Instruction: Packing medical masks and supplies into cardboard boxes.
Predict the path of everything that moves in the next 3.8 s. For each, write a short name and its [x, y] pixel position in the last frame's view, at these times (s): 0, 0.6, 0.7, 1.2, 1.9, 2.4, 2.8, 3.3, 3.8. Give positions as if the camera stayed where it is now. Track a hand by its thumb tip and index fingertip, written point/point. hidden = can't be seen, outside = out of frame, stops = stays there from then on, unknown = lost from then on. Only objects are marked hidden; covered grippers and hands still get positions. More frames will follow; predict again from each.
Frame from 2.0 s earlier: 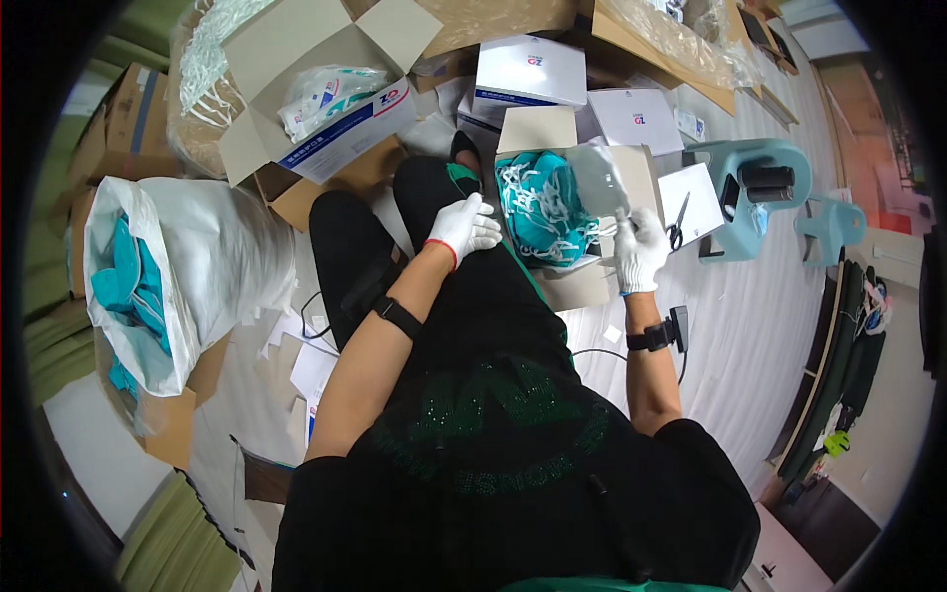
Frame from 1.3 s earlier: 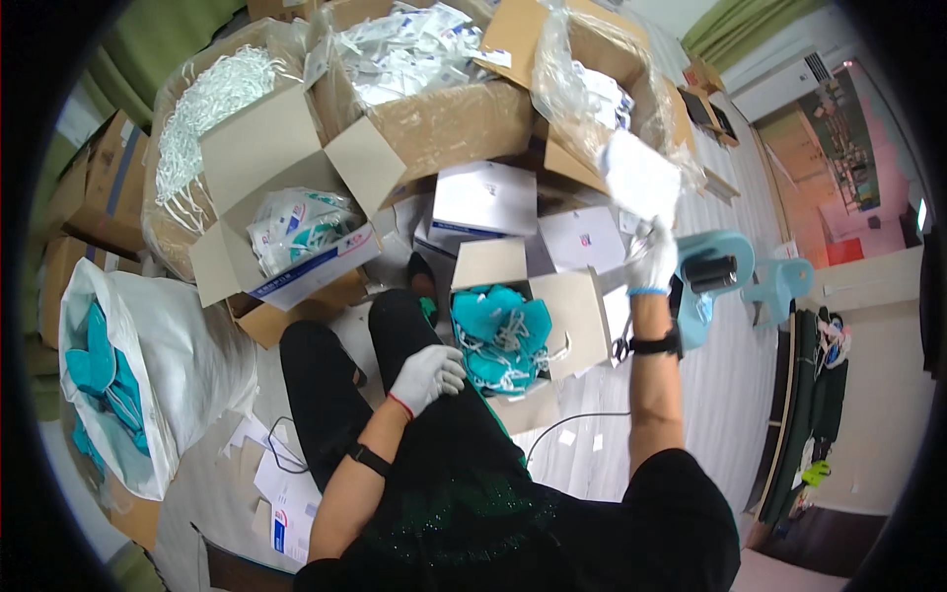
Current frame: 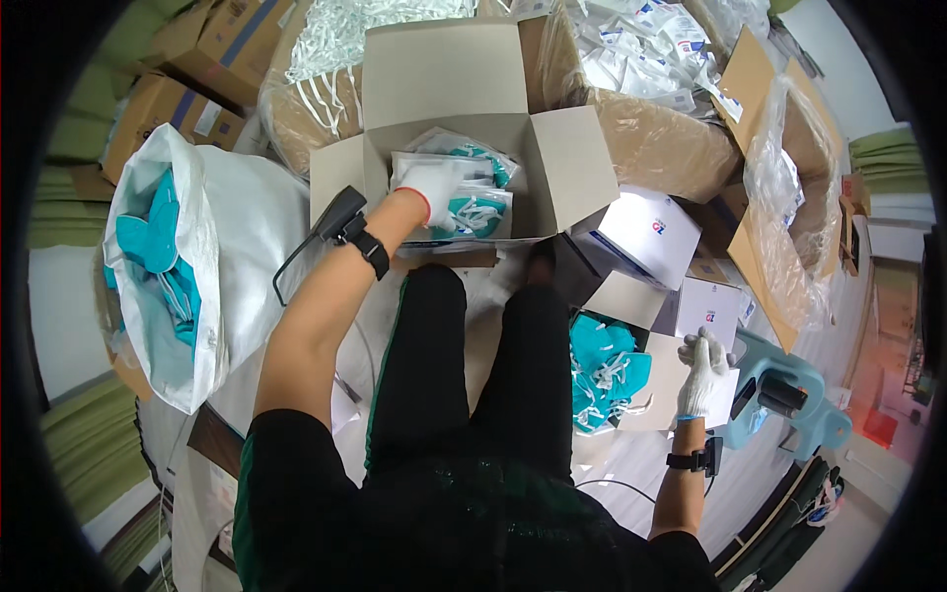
stack of teal mask packets: [466, 204] [442, 156] [447, 185] [498, 381] [506, 419] [516, 413] [515, 412] [532, 412] [538, 445]
left hand: [455, 228]/[458, 185] [427, 146]/[416, 148] [429, 158]/[434, 165] [463, 259]/[475, 269] [520, 430]/[512, 363] [515, 411]/[507, 345] [516, 407]/[510, 377] [552, 417]/[544, 407] [533, 432]/[525, 433]
right hand: [703, 337]/[701, 328] [639, 326]/[642, 305] [601, 326]/[633, 282] [549, 352]/[552, 343] [546, 416]/[569, 366] [535, 400]/[532, 381] [543, 384]/[537, 377] [593, 327]/[592, 331] [636, 341]/[633, 334]

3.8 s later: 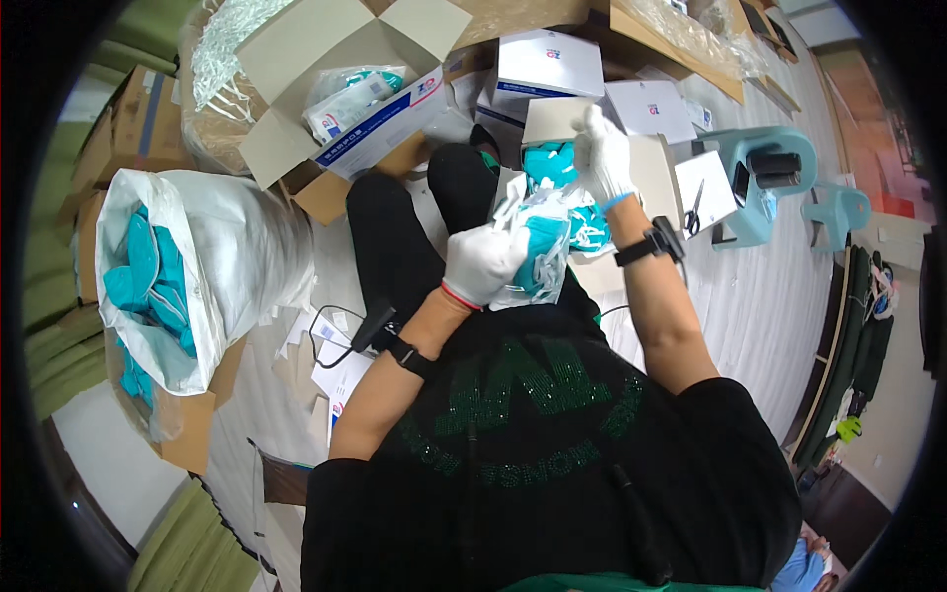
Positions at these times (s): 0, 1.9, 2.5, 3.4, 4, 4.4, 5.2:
stack of teal mask packets: [536, 249] [541, 250] [553, 259] [554, 236] [546, 207] [584, 177] [589, 218]
left hand: [524, 239]/[517, 245] [553, 221]/[528, 179] [557, 238]/[578, 210] [552, 255]/[548, 255] [509, 189]/[496, 194] [549, 138]/[538, 141] [566, 181]/[572, 183]
right hand: [580, 126]/[575, 123] [574, 157]/[566, 163] [586, 139]/[582, 143] [662, 114]/[646, 118] [706, 41]/[702, 46] [621, 196]/[645, 117] [607, 221]/[623, 214]

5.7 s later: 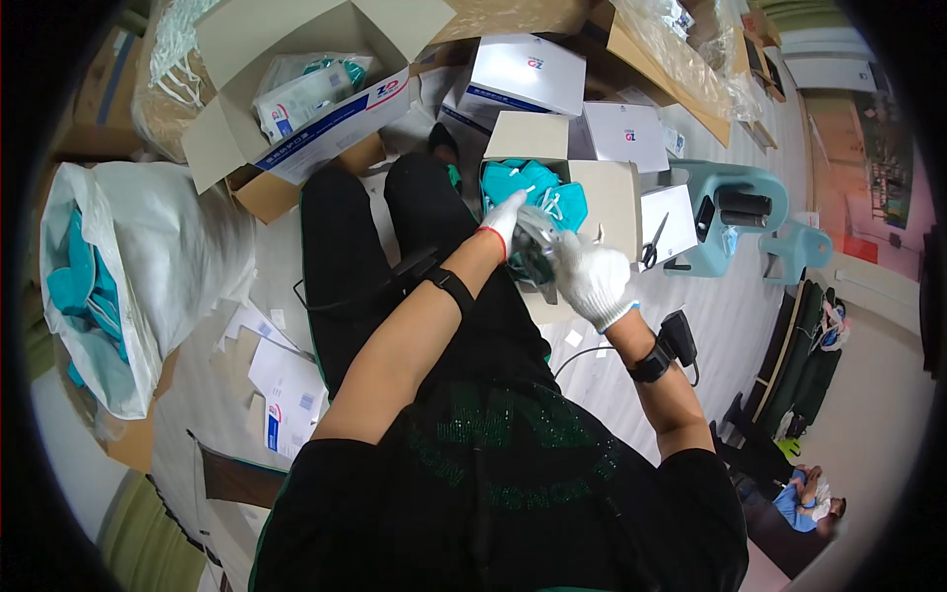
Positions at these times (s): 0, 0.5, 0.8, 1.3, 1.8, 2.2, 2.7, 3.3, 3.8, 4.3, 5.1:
stack of teal mask packets: [534, 244] [568, 232] [580, 232] [567, 246] [569, 247] [581, 245] [574, 255] [696, 228] [717, 197] hidden hidden
left hand: [522, 187]/[529, 199] [516, 208]/[516, 209] [524, 220]/[522, 215] [527, 213]/[526, 212] [533, 229]/[541, 213] [527, 214]/[532, 196] [544, 212]/[551, 190] [515, 192]/[507, 184] [521, 212]/[504, 176] [525, 199]/[507, 164] [305, 78]/[310, 64]
right hand: [561, 254]/[571, 252] [597, 236]/[600, 228] [615, 237]/[621, 235] [615, 251]/[618, 252] [623, 262]/[622, 256] [639, 274]/[637, 258] [628, 283]/[624, 269] [675, 259]/[668, 252] [680, 213]/[670, 214] [670, 102]/[657, 91] [522, 226]/[540, 181]

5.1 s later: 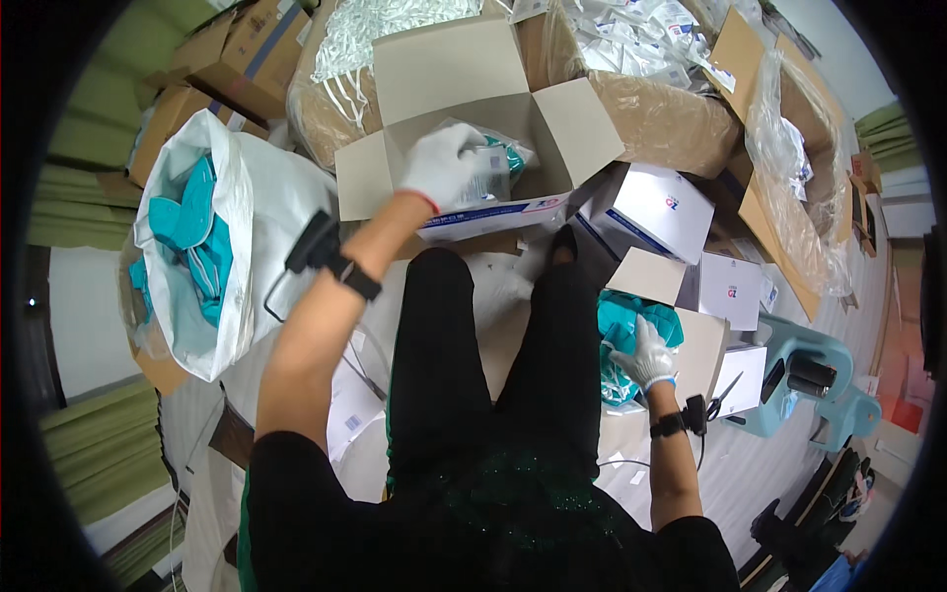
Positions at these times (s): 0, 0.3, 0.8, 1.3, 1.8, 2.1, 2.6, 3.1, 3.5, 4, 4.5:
stack of teal mask packets: [476, 175] [483, 180] [508, 238] [496, 304] [448, 385] [456, 370] [529, 360] [482, 269] [503, 130] [539, 137] [722, 128]
left hand: [473, 159]/[480, 146] [460, 159]/[460, 149] [466, 257]/[493, 247] [430, 290]/[411, 252] [469, 329]/[493, 338] [458, 336]/[466, 330] [510, 360]/[501, 368] [437, 215]/[461, 222] [440, 136]/[450, 149] [460, 175]/[455, 177] [445, 153]/[444, 155]
right hand: [613, 354]/[641, 317] [619, 361]/[634, 340] [635, 267]/[587, 254] [534, 264]/[522, 259] [488, 363]/[487, 304] [467, 344]/[471, 333] [604, 239]/[604, 261] [514, 343]/[493, 293] [555, 148]/[553, 138] [584, 151]/[586, 144] [730, 167]/[723, 166]

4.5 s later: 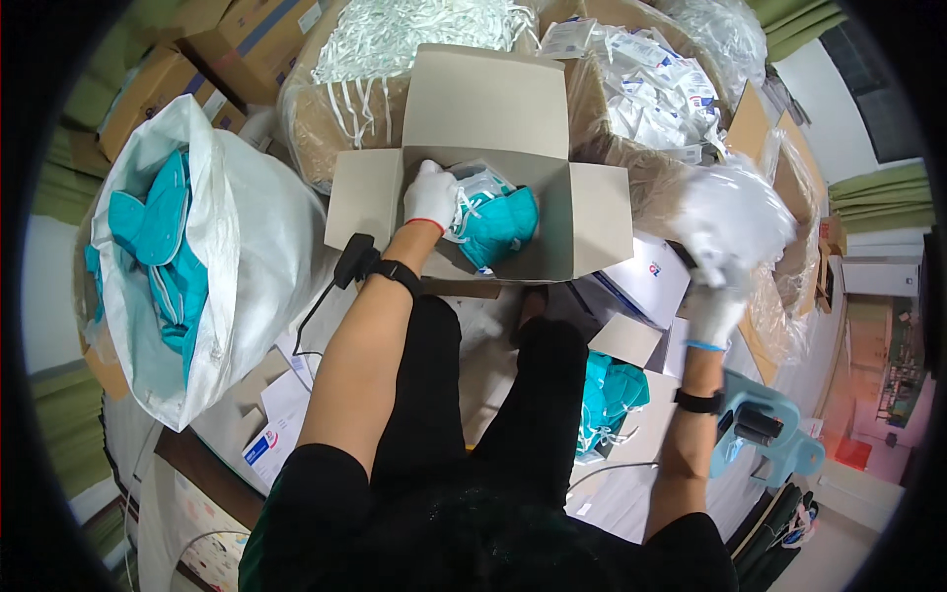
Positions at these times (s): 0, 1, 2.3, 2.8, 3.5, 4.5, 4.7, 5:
stack of teal mask packets: [471, 185] [506, 182] [576, 437] [543, 314] [535, 370] [534, 288] [514, 269] [541, 253]
left hand: [448, 186]/[445, 188] [499, 180]/[499, 177] [590, 397]/[595, 377] [469, 227]/[492, 256] [525, 329]/[492, 339] [463, 265]/[457, 289] [436, 253]/[447, 277] [462, 250]/[461, 238]
right hand: [731, 259]/[724, 256] [611, 232]/[636, 177] [671, 216]/[664, 230] [604, 377]/[625, 350] [586, 315]/[599, 297] [579, 311]/[545, 281] [583, 292]/[548, 275] [601, 303]/[589, 301]

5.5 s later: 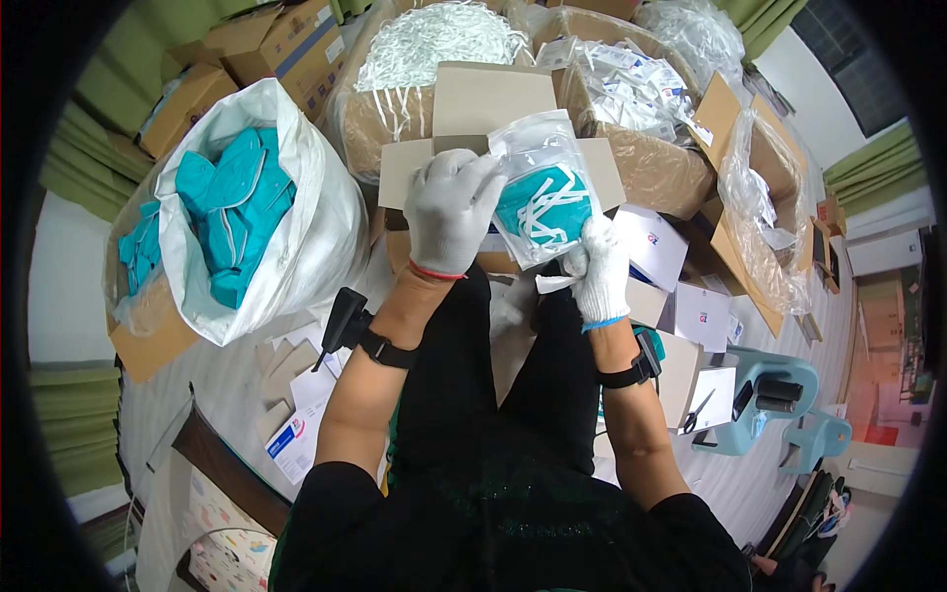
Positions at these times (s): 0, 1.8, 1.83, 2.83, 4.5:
stack of teal mask packets: [543, 189] [546, 233] [546, 231] [620, 246] [815, 226]
left hand: [495, 181]/[496, 161] [520, 238]/[516, 243] [521, 235]/[519, 241] [576, 212]/[580, 203] [473, 149]/[473, 162]
right hand: [590, 219]/[585, 234] [603, 228]/[599, 227] [603, 229]/[601, 227] [660, 244]/[647, 244] [793, 260]/[801, 250]

